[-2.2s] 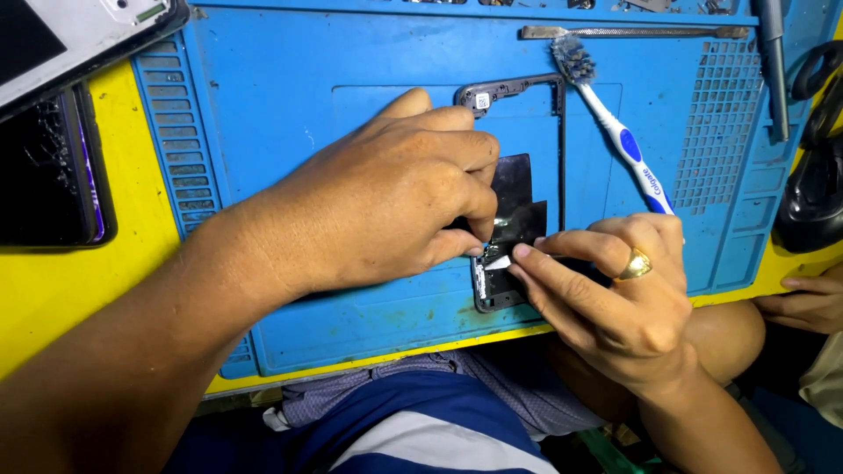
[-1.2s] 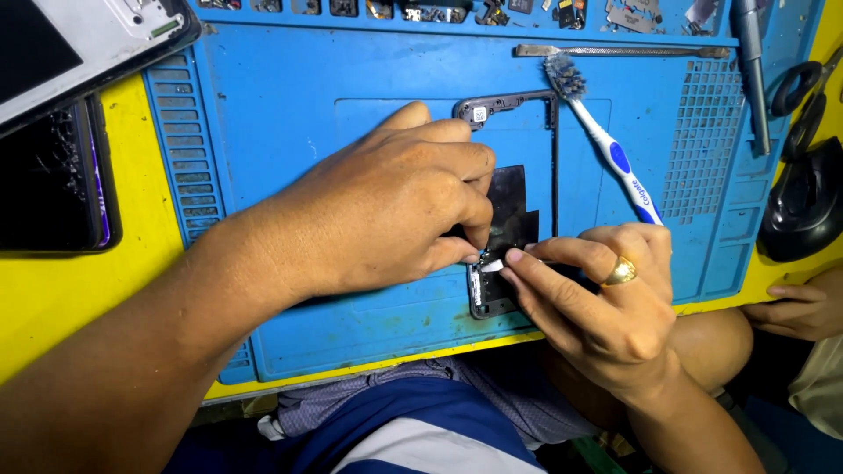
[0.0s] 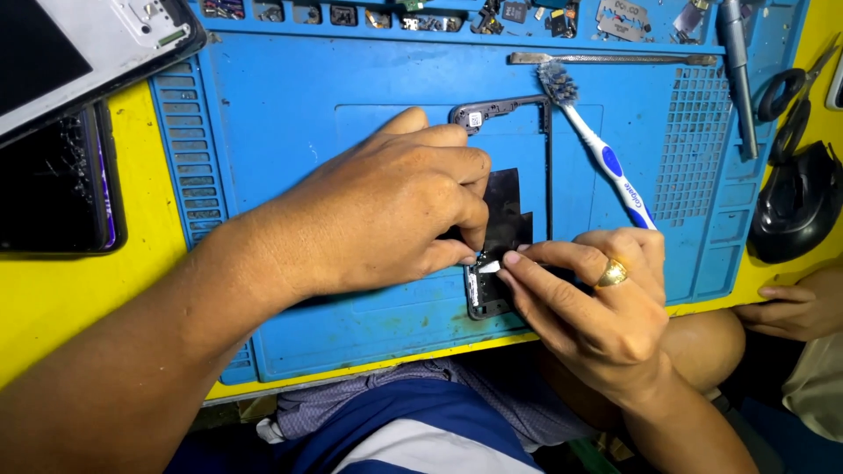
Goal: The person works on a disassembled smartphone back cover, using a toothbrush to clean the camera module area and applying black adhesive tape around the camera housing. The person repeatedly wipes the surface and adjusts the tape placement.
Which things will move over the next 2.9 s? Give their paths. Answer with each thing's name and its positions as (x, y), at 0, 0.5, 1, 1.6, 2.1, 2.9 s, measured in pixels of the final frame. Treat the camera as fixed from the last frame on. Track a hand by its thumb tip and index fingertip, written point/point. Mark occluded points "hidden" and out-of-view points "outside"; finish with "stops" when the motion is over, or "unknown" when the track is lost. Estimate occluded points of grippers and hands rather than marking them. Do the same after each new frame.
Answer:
small metal blade tool: (491, 267) (488, 269) (485, 260) (499, 276) (507, 281) (581, 296)
left hand: (471, 263)/(465, 256) (469, 252)/(469, 249) (469, 251)/(466, 249) (475, 293)/(462, 271) (492, 261)/(463, 260) (505, 368)/(429, 355)
right hand: (509, 263)/(508, 254) (507, 269)/(507, 260) (505, 264)/(504, 254) (517, 275)/(520, 266) (522, 282)/(528, 269) (600, 302)/(600, 283)

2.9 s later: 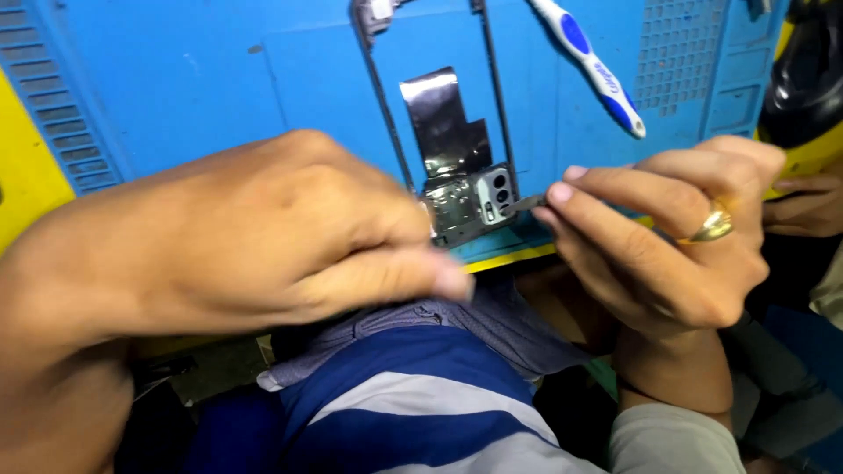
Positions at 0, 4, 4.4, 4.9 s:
black phone back frame with black film: (439, 112) hidden (511, 97) (417, 69)
small metal blade tool: (528, 203) hidden (578, 216) (501, 190)
left hand: (439, 293)/(356, 289) (492, 185)/(533, 177) (507, 211)/(521, 194) (439, 188)/(446, 170)
right hand: (549, 206)/(552, 185) (595, 220)/(603, 188) (600, 217)/(598, 205) (528, 187)/(519, 175)

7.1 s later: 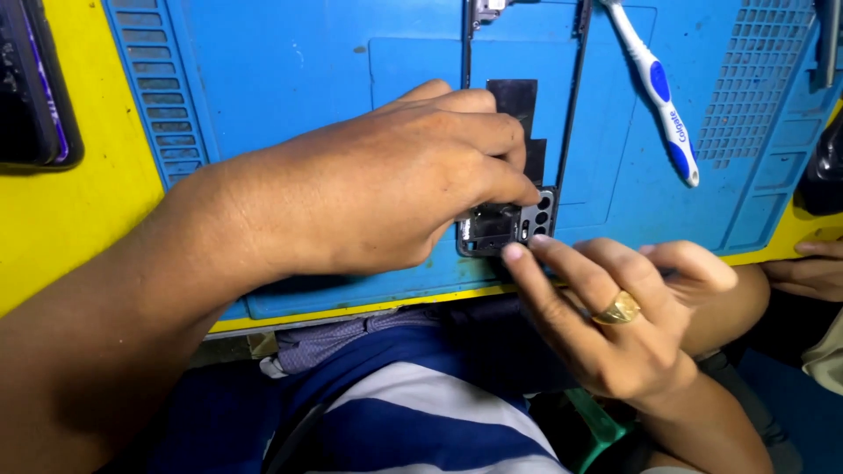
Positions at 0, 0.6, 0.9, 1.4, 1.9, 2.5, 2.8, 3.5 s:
black phone back frame with black film: (518, 111) (518, 112) (516, 109) (512, 108) (511, 112) (510, 116) (511, 113) (505, 123)
left hand: (452, 197)/(529, 214) (441, 195)/(518, 218) (435, 194)/(507, 221) (433, 195)/(486, 231) (440, 198)/(500, 228) (434, 201)/(489, 235) (432, 200)/(488, 233) (434, 195)/(482, 227)
right hand: (531, 261)/(512, 248) (518, 260)/(503, 248) (514, 260)/(502, 260) (517, 262)/(502, 263) (512, 264)/(497, 258) (513, 262)/(498, 263) (510, 247)/(503, 256) (497, 261)/(494, 277)

